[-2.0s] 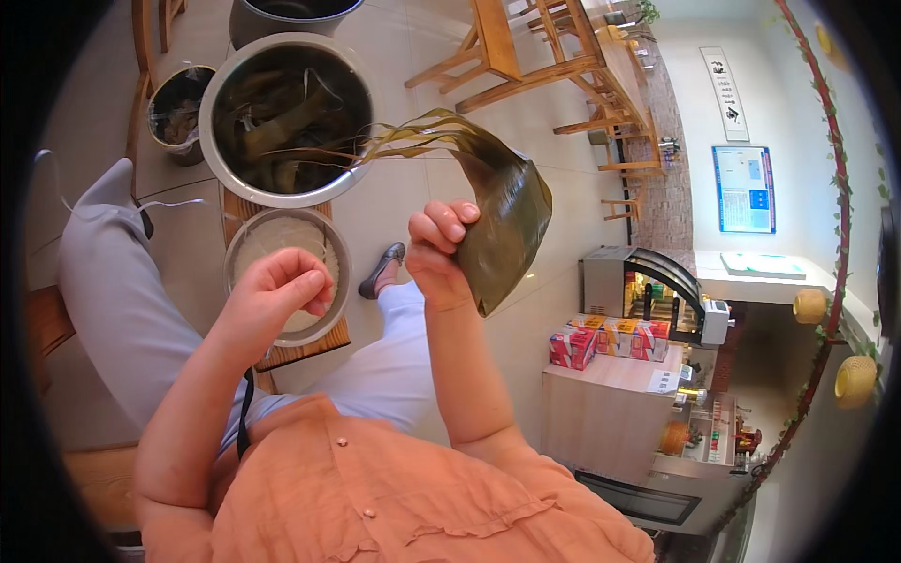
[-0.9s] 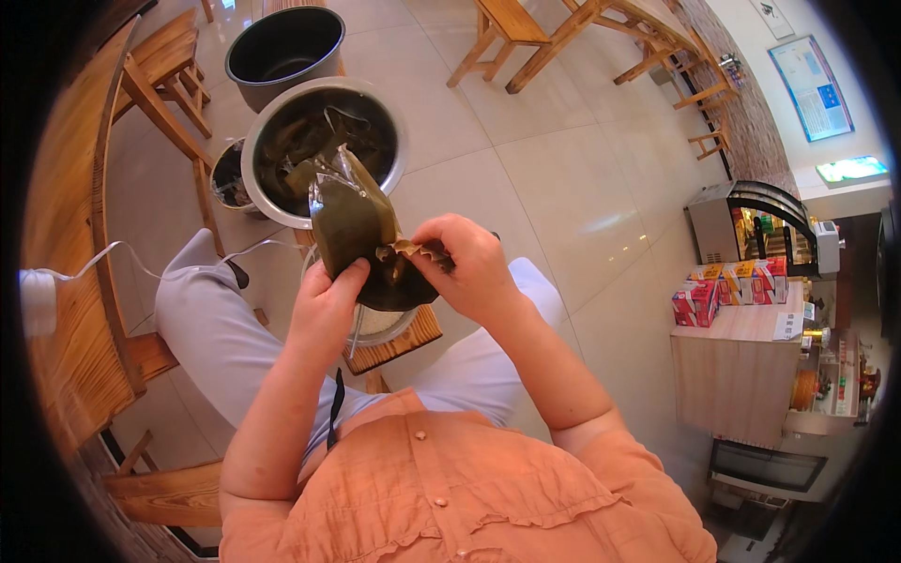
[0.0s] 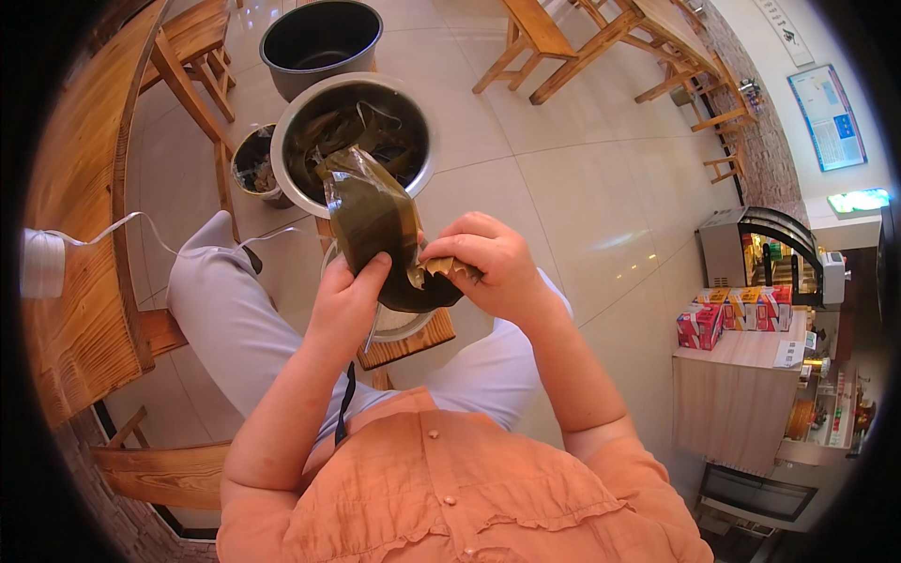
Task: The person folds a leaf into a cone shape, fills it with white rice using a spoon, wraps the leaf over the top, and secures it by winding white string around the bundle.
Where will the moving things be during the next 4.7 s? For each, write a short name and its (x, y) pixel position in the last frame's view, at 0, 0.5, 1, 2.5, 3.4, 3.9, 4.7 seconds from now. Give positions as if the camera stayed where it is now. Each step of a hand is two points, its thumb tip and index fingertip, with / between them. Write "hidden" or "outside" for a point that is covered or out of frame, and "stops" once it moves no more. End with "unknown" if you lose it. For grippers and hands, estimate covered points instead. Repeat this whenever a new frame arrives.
green bamboo leaf wrapper: (383, 239) (383, 243) (384, 244) (419, 186) (438, 215) (442, 211) (431, 222)
left hand: (386, 252)/(408, 234) (393, 254)/(406, 241) (391, 263)/(405, 253) (367, 233)/(378, 216) (448, 191)/(453, 187) (444, 180)/(446, 188) (413, 197)/(405, 205)
right hand: (443, 271)/(433, 254) (435, 269)/(427, 253) (438, 265)/(423, 253) (525, 150)/(530, 142) (488, 141)/(488, 132) (470, 136)/(468, 130) (471, 139)/(466, 134)

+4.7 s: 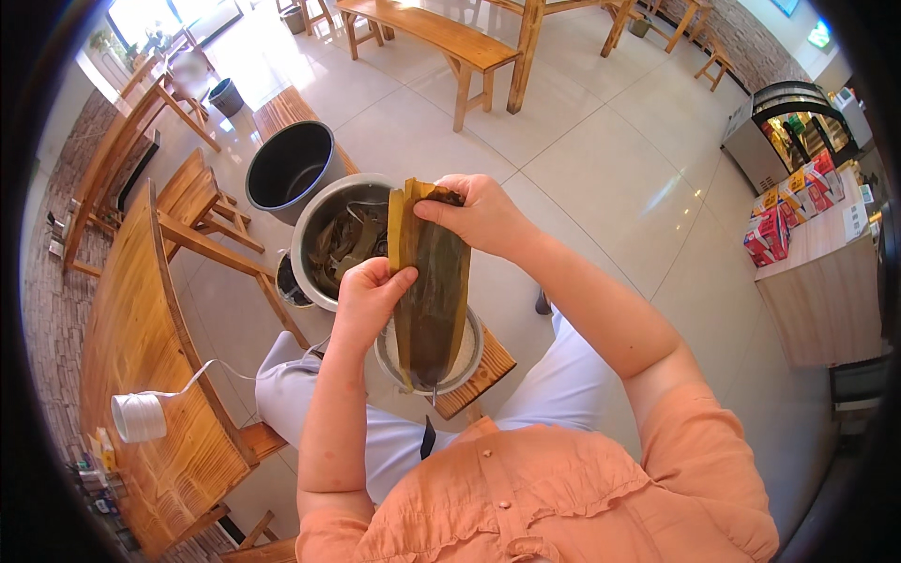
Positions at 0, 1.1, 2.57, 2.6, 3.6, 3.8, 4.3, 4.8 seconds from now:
green bamboo leaf wrapper: (429, 286) (441, 260) (445, 284) (445, 285) (476, 236) (486, 225) (471, 209) (417, 228)
left hand: (410, 271)/(408, 280) (413, 296)/(420, 289) (426, 277)/(432, 264) (427, 280)/(434, 267) (420, 332)/(431, 314) (405, 308)/(391, 276) (405, 230)/(416, 218) (394, 223)/(381, 207)
right hand: (422, 209)/(422, 203) (452, 176)/(448, 175) (437, 210)/(436, 206) (438, 210)/(437, 206) (513, 141)/(511, 138) (533, 138)/(531, 132) (544, 171)/(536, 172) (493, 193)/(485, 189)

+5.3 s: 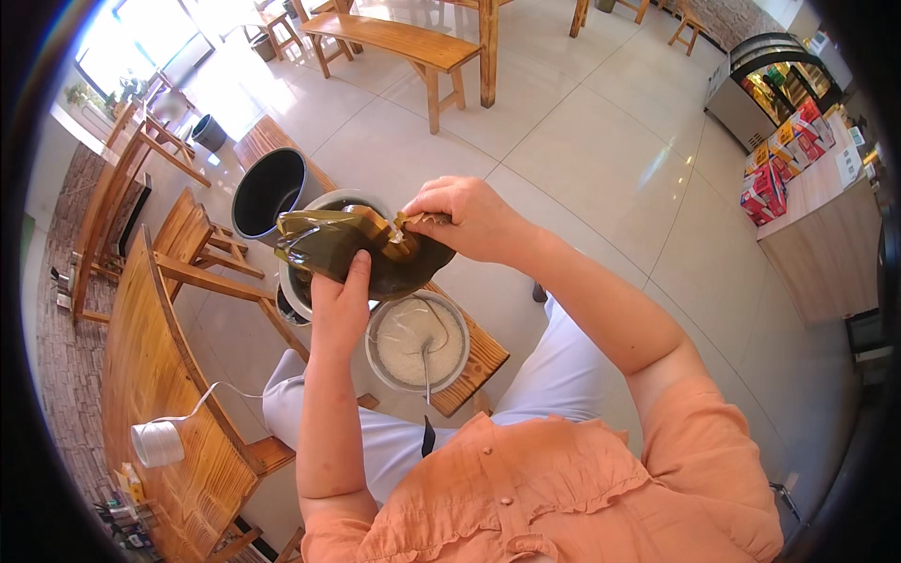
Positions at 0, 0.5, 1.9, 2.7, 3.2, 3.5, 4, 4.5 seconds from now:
green bamboo leaf wrapper: (372, 251) (366, 261) (369, 277) (375, 271) (369, 293) (365, 298) (363, 303) (377, 281)
left hand: (365, 253)/(361, 234) (370, 262)/(369, 239) (375, 290)/(380, 270) (360, 333)/(332, 303) (402, 334)/(395, 318) (398, 337)/(390, 320) (392, 353)/(388, 324) (420, 396)/(434, 382)
right hand: (412, 227)/(408, 215) (418, 232)/(417, 222) (401, 261)/(393, 249) (409, 255)/(406, 243) (396, 275)/(392, 264) (393, 284)/(389, 272) (405, 297)/(392, 279) (410, 267)/(408, 253)

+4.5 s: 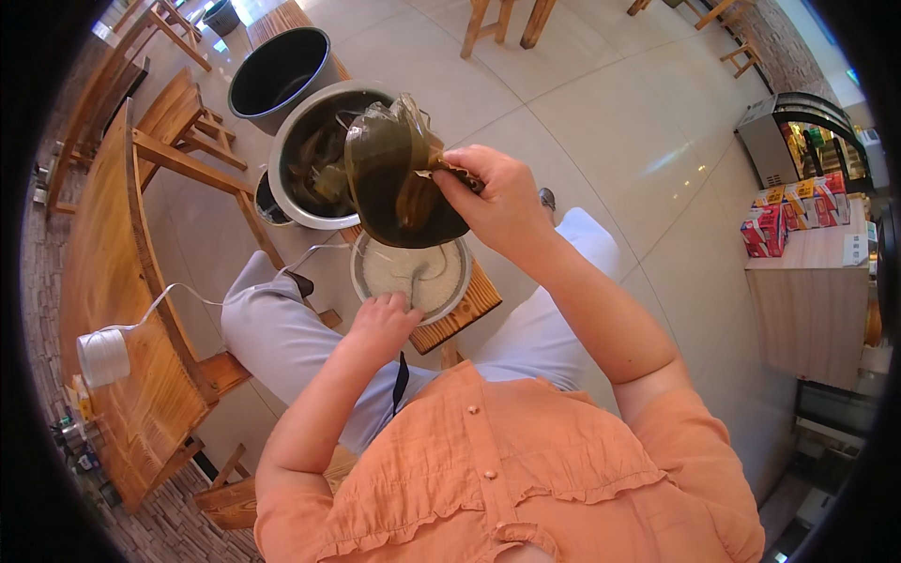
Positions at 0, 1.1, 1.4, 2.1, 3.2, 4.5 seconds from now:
green bamboo leaf wrapper: (397, 186) (407, 192) (407, 196) (398, 197) (413, 196) (410, 194)
metal spoon: (414, 286) (390, 270) (375, 268) (364, 235) (397, 284) (384, 252)
left hand: (400, 326)/(417, 314) (359, 258)/(366, 271) (336, 255)/(348, 267) (316, 219)/(333, 231) (381, 275)/(389, 286) (383, 304)/(379, 288)
right hand: (443, 178)/(442, 161) (441, 189)/(441, 180) (441, 197)/(440, 188) (432, 213)/(432, 206) (445, 197)/(444, 186) (442, 206)/(442, 197)

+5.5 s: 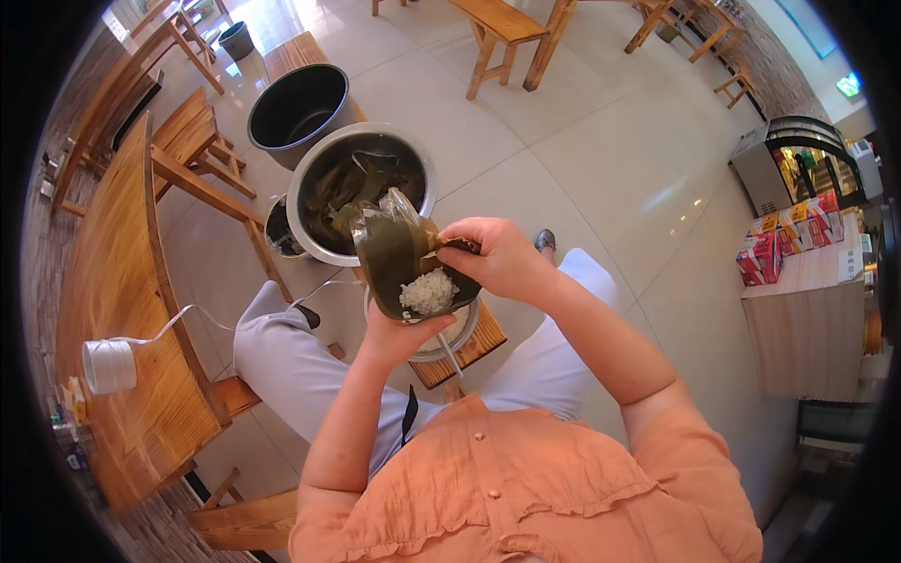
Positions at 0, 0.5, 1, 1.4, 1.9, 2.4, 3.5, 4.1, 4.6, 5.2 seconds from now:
green bamboo leaf wrapper: (405, 263) (401, 252) (401, 249) (392, 241) (382, 236) (381, 238) (394, 242) (400, 246) stops
metal spoon: (448, 349) (448, 349) (448, 349) (448, 349) (438, 324) (450, 306) (438, 347) stops
left hand: (451, 319)/(430, 271) (442, 305)/(431, 264) (441, 302)/(438, 272) (424, 283)/(420, 260) (417, 271)/(414, 256) (419, 274)/(412, 259) (431, 285)/(422, 263) (444, 297)/(432, 268) (438, 296)/(428, 267) (441, 293)/(433, 273)
right hand: (444, 253)/(440, 242) (435, 249)/(432, 240) (431, 250)/(428, 233) (500, 248)/(499, 223) (458, 345)/(444, 339) (474, 293)/(463, 296) (508, 338)/(492, 326) (439, 286)/(416, 280) (461, 280)/(439, 272) (421, 297)/(418, 285)

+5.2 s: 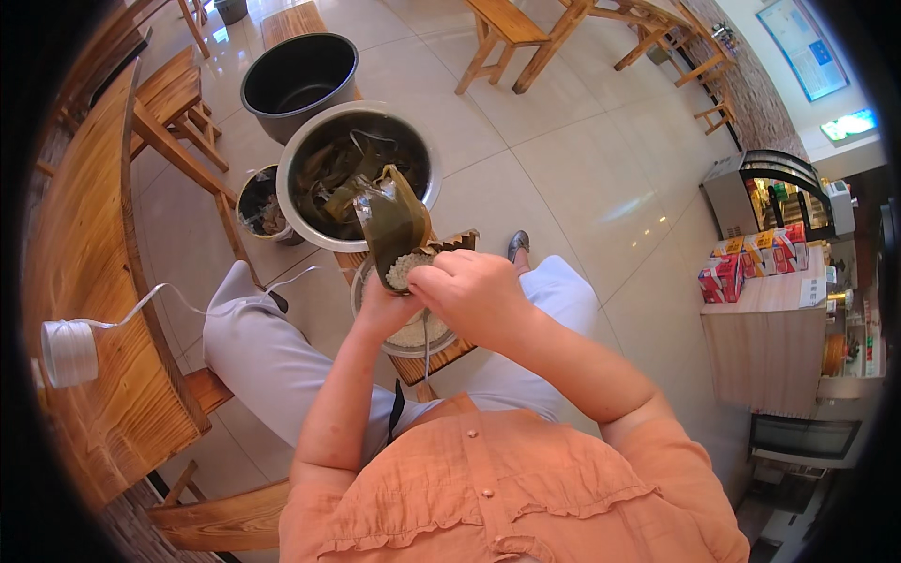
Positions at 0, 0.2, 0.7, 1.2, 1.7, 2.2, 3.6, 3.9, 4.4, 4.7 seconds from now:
green bamboo leaf wrapper: (400, 235) (390, 234) (407, 250) (428, 225) (422, 228) (436, 244) (386, 157) (374, 159) (428, 209) (426, 214)
left hand: (434, 288)/(429, 266) (427, 279)/(418, 255) (442, 305)/(432, 265) (445, 299)/(442, 269) (441, 249)/(440, 241) (382, 234)/(413, 239) (396, 163)/(394, 122) (384, 172)/(377, 123) (447, 231)/(446, 158) (442, 234)/(440, 167)
right hand: (423, 291)/(421, 278) (455, 303)/(449, 291) (514, 200)/(441, 229) (462, 175)/(404, 173) (429, 213)/(407, 202) (428, 263)/(408, 248) (429, 290)/(414, 284) (479, 329)/(472, 323) (455, 176)/(458, 185) (452, 208)/(449, 203)

